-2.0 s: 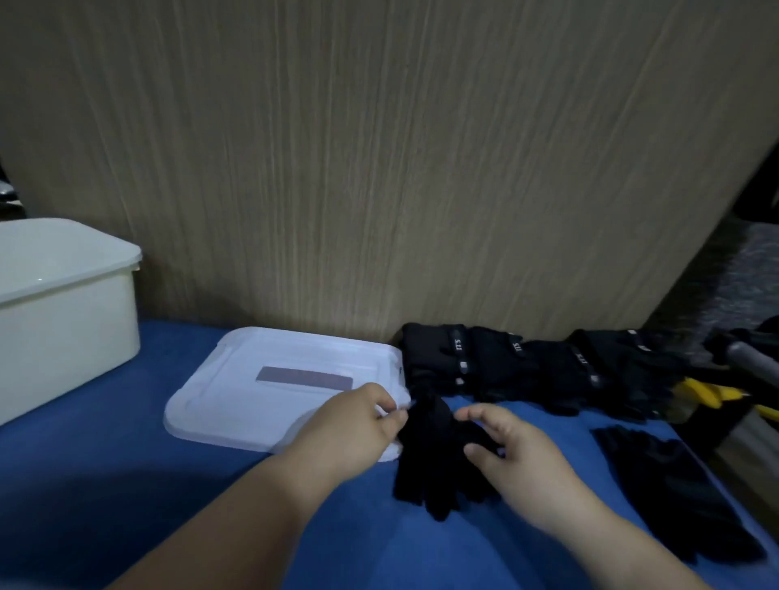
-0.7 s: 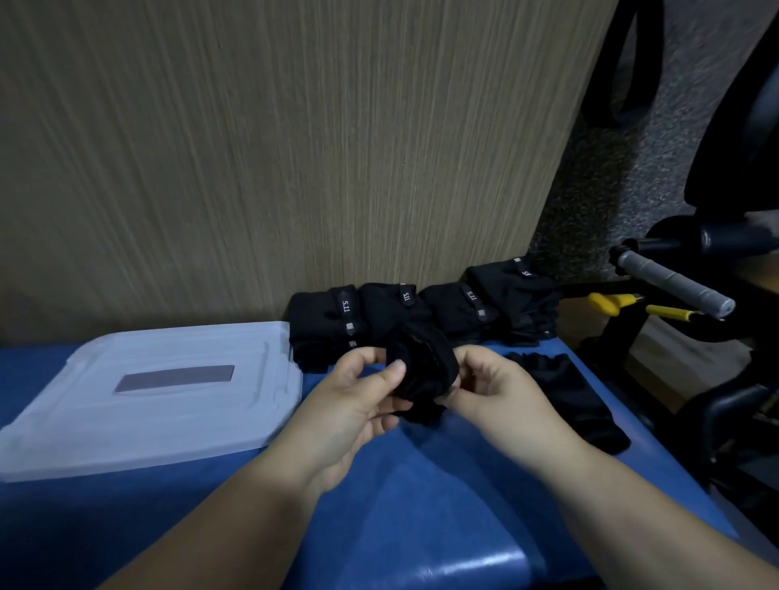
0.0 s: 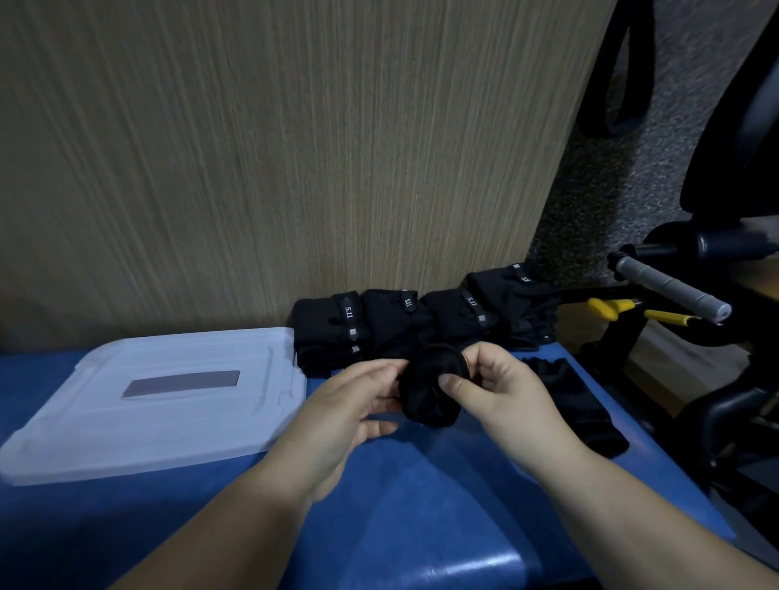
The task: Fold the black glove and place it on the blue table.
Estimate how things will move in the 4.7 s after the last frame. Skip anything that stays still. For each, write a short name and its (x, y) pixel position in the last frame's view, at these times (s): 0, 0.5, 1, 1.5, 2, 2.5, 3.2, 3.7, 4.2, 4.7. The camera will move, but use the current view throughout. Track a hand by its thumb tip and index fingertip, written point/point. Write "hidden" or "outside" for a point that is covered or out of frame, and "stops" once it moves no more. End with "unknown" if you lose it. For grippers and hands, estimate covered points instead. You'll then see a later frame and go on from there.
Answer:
black fingerless glove: (432, 384) (428, 394) (420, 381) (434, 384) (400, 396) (411, 412) (428, 447) (435, 440) (451, 435) (460, 432)
black fingerless glove: (577, 404) (577, 404) (577, 404) (577, 404) (577, 404) (577, 404) (577, 404) (577, 404) (577, 404) (544, 413)
left hand: (395, 371)/(413, 363) (403, 383)/(371, 401) (401, 373)/(388, 373) (418, 370)/(406, 392) (379, 386)/(384, 373) (397, 400)/(367, 340) (404, 397)/(407, 399) (423, 432)/(425, 391) (427, 427)/(425, 387) (449, 416)/(453, 392)
right hand: (438, 380)/(455, 385) (449, 376)/(466, 379) (422, 386)/(440, 357) (461, 391)/(453, 367) (438, 409)/(421, 382) (426, 377)/(446, 371) (430, 421)/(428, 370) (436, 443)/(450, 388) (487, 386)/(490, 372) (558, 412)/(586, 424)

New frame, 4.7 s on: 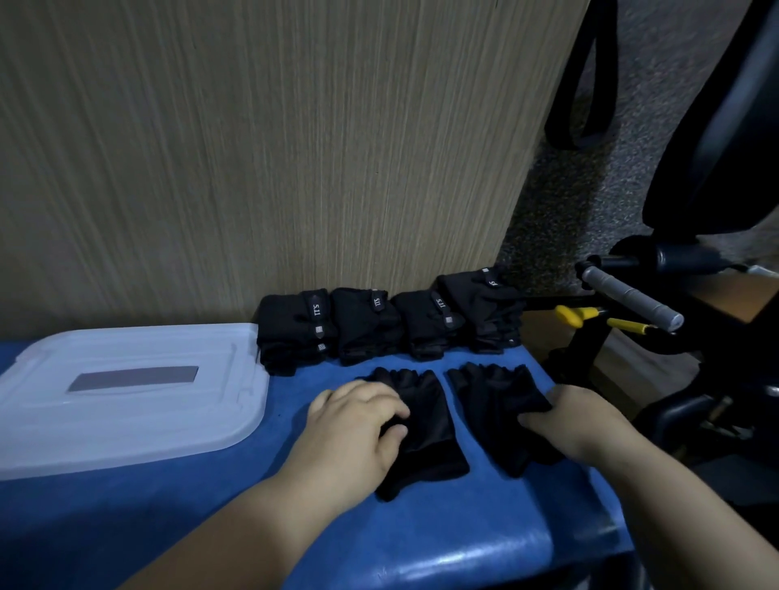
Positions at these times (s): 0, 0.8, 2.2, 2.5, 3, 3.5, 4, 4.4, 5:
black fingerless glove: (420, 432) (401, 455) (416, 442) (413, 442) (416, 439) (415, 440) (417, 440) (424, 441) (426, 409)
black fingerless glove: (503, 414) (417, 419) (417, 420) (413, 419) (417, 419) (415, 421) (418, 421) (423, 423) (426, 400)
left hand: (409, 415)/(416, 391) (362, 403)/(375, 416) (371, 407)/(375, 371) (377, 396)/(385, 370) (382, 396)/(394, 376) (393, 408)/(407, 383) (365, 419)/(385, 360) (382, 452)/(418, 422) (385, 393)/(378, 417)
right hand: (518, 413)/(543, 425) (459, 369)/(458, 383) (435, 407)/(443, 398) (441, 401)/(442, 393) (443, 413)/(443, 393) (435, 422)/(422, 380) (471, 396)/(449, 362) (486, 457)/(429, 405) (429, 445)/(428, 401)

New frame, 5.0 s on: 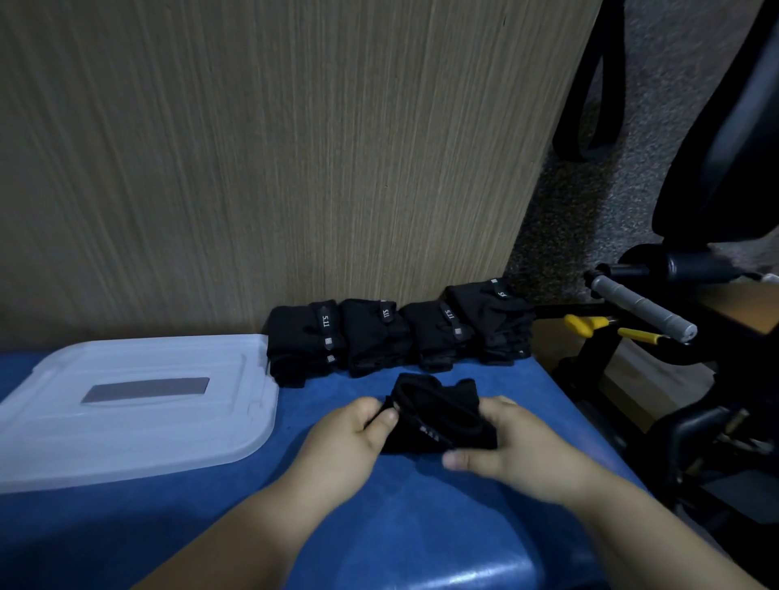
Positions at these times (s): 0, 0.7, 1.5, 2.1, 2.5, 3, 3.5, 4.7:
black fingerless glove: (436, 423) (421, 431) (421, 433) (393, 447) (380, 381) (426, 270) (431, 283) (418, 281)
black fingerless glove: (436, 414) (421, 421) (421, 423) (392, 439) (380, 373) (427, 263) (431, 278) (418, 276)
left hand: (394, 406)/(387, 430) (393, 408)/(376, 382) (407, 432)/(405, 383) (371, 417)/(343, 414) (366, 364)/(334, 333) (422, 281)/(396, 252) (427, 298)/(422, 282) (391, 294)/(382, 269)
right hand: (439, 460)/(438, 415) (435, 409)/(457, 371) (433, 418)/(425, 382) (399, 437)/(429, 454) (412, 357)/(407, 391) (452, 269)/(473, 271) (446, 304)/(460, 301) (441, 271)/(444, 271)

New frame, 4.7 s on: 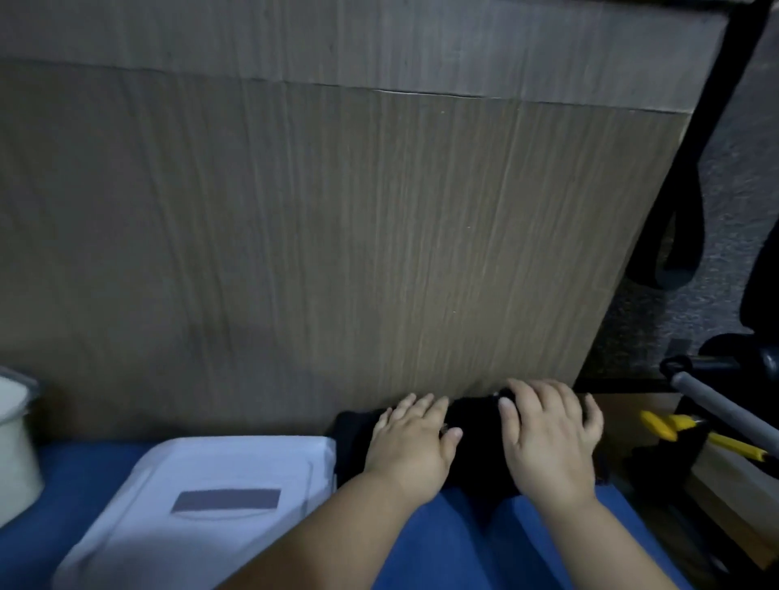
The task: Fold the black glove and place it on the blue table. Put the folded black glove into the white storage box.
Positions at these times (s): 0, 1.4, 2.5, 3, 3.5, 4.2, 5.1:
white storage box: (16, 448) outside (122, 474) (193, 478) (190, 486) (169, 495) (169, 495)
left hand: (455, 422)/(444, 388) outside outside outside outside outside/(27, 585) (463, 470)/(455, 450)
right hand: (508, 402)/(508, 393) outside/(3, 403) (264, 521)/(267, 467) (318, 547)/(318, 493) (320, 540)/(314, 496) (359, 528)/(361, 496) (513, 483)/(518, 456)

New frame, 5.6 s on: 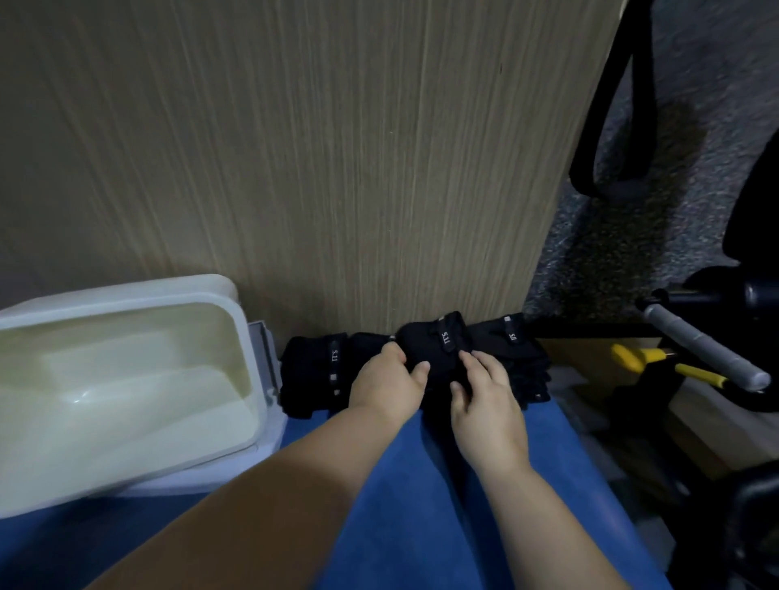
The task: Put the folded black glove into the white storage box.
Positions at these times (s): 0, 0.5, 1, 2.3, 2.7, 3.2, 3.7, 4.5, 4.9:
black fingerless glove: (432, 343) (431, 342) (416, 334) (143, 452) (92, 428) (66, 408) (49, 414) (26, 416) outside
black fingerless glove: (432, 338) (431, 337) (416, 329) (143, 446) (92, 422) (66, 403) (48, 410) (25, 412) outside
left hand: (424, 358)/(403, 356) (435, 355)/(421, 360) (414, 349)/(416, 341) (145, 410)/(153, 409) (104, 414)/(89, 378) (123, 409)/(131, 395) (92, 421)/(117, 395) (96, 424)/(111, 383) (119, 435)/(123, 405)
right hand: (457, 379)/(463, 346) (457, 377)/(463, 347) (448, 359)/(442, 352) (204, 430)/(208, 413) (161, 412)/(179, 376) (147, 396)/(166, 392) (125, 432)/(126, 391) (119, 428)/(137, 378) (166, 424)/(168, 407)

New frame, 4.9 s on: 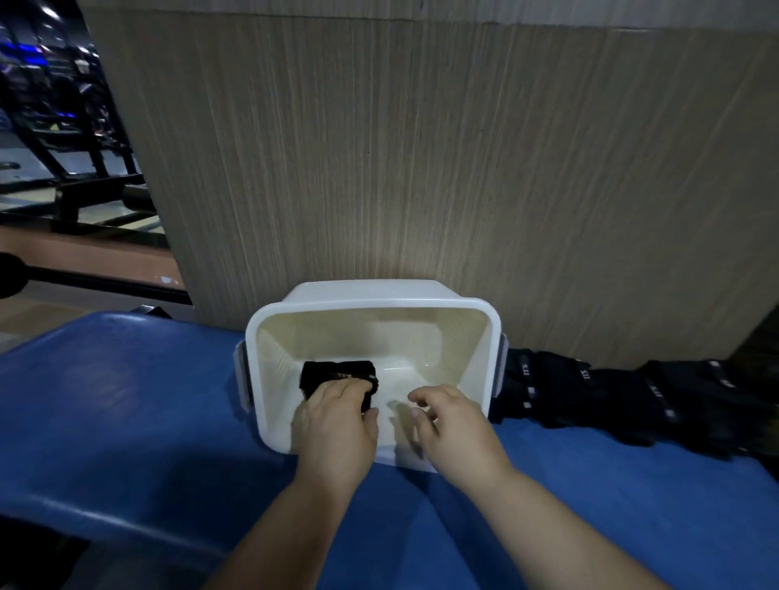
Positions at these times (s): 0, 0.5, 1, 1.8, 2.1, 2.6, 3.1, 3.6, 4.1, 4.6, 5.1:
black fingerless glove: (338, 381) (313, 390) stops
black fingerless glove: (338, 377) (313, 386) stops
white storage box: (372, 367) (372, 367) (364, 370) (341, 372) stops
folded pair of black gloves: (521, 370) (521, 370) (521, 370) (521, 370) (521, 370) (512, 370) (530, 364) (538, 397) (442, 419) (390, 388) (384, 383)
left hand: (370, 406)/(368, 381) (509, 443)/(511, 431) (493, 427)/(505, 417) (489, 422)/(482, 397) (498, 406)/(492, 386) (505, 380)/(481, 390) (534, 377)/(525, 392) (495, 394)/(508, 402) (397, 391)/(408, 395) (364, 362)/(350, 349) (354, 377)/(346, 354)
right hand: (414, 405)/(406, 390) (530, 424)/(526, 415) (498, 392)/(497, 374) (512, 384)/(512, 371) (523, 387)/(523, 372) (529, 389)/(522, 378) (555, 380)/(549, 369) (562, 373)/(551, 360) (456, 409)/(436, 406) (414, 384)/(409, 385) (413, 377)/(413, 382)

